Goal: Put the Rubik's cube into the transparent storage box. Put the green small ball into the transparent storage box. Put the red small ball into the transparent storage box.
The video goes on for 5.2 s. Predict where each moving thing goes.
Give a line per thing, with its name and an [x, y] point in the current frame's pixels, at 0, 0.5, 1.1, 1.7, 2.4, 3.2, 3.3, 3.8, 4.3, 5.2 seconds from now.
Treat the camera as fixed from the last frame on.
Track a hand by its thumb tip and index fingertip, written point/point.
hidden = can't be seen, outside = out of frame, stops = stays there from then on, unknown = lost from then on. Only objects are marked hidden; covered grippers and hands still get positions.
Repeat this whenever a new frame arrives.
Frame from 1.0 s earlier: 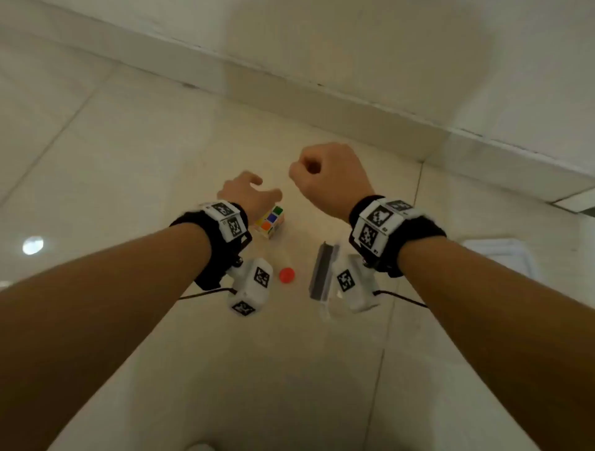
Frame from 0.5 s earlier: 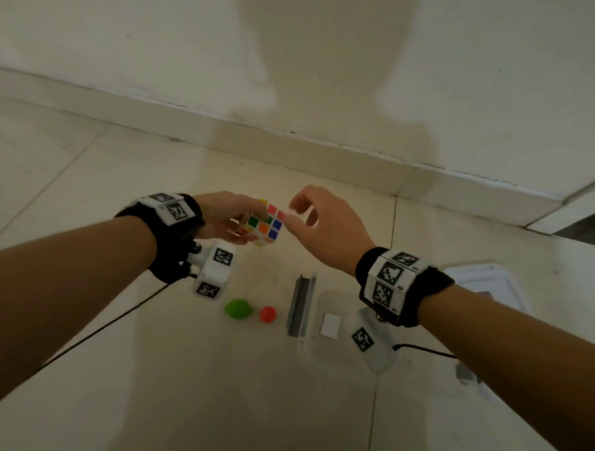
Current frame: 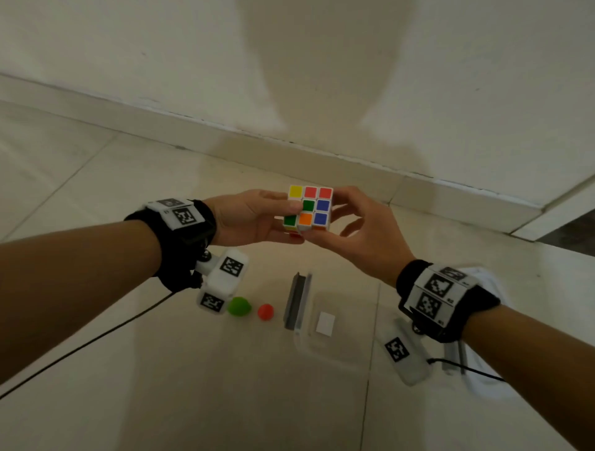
Rubik's cube: [309, 208] [335, 243] [331, 305] [339, 306] stops
small green ball: [239, 306] [239, 306] [239, 306] [239, 306] [305, 242] [386, 311] stops
small red ball: [265, 312] [265, 312] [265, 312] [265, 312] [265, 312] [265, 312] [265, 312] [288, 267] [328, 260] [344, 340]
left hand: [303, 206]/[314, 211] [313, 206]/[311, 226] [318, 275]/[311, 280] [257, 295]/[250, 281] [319, 231]/[311, 235] [281, 295]/[276, 289] [279, 313]/[275, 299] [293, 271]/[284, 265] [330, 257]/[321, 256] [316, 283]/[308, 286]
right hand: [308, 226]/[322, 193] [337, 258]/[339, 217] [321, 310]/[330, 286] [335, 245]/[360, 267] [311, 241]/[315, 222] [353, 274]/[358, 279] [347, 273]/[353, 277] [336, 269]/[339, 269] [323, 269]/[321, 255] [332, 316]/[339, 325]

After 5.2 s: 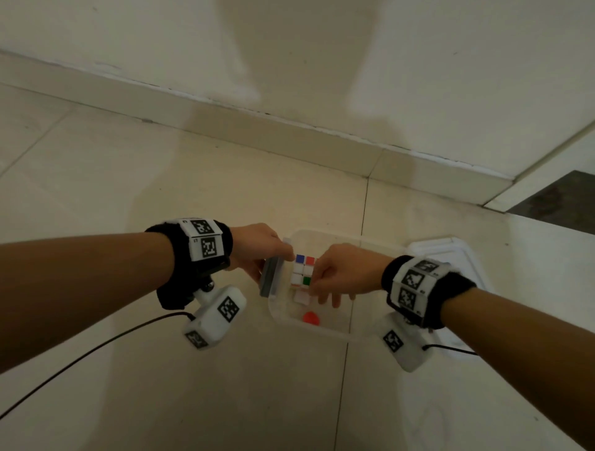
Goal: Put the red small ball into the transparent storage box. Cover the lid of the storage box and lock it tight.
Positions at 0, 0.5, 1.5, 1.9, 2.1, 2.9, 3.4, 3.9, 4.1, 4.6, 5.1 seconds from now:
small red ball: [311, 319] [311, 319] [311, 319] hidden hidden hidden hidden hidden hidden [333, 211] [337, 190]
white lid with gray handle: [456, 284] [456, 284] [419, 193] [331, 257] [332, 261] [320, 245] [319, 243] [318, 244] [317, 240] [346, 162] [349, 155]
transparent storage box: [339, 288] [339, 288] [339, 288] [339, 288] [339, 288] [339, 288] [339, 279] [333, 282] [335, 277] [375, 172] [376, 143]
left hand: [294, 256]/[285, 261] [282, 237]/[271, 244] [271, 223]/[273, 242] [258, 219]/[265, 243] [266, 223]/[269, 248] [270, 232]/[254, 240] [264, 231]/[243, 257] [264, 231]/[245, 254] [268, 225]/[255, 240] [283, 167]/[283, 162] [294, 166]/[289, 153]
right hand: [310, 288]/[317, 297] [444, 252]/[457, 259] [403, 191]/[421, 174] [324, 264]/[326, 241] [328, 266]/[327, 248] [381, 215]/[398, 206] [375, 267]/[391, 273] [376, 268]/[390, 273] [369, 263]/[376, 269] [395, 182]/[398, 184] [392, 172]/[400, 166]

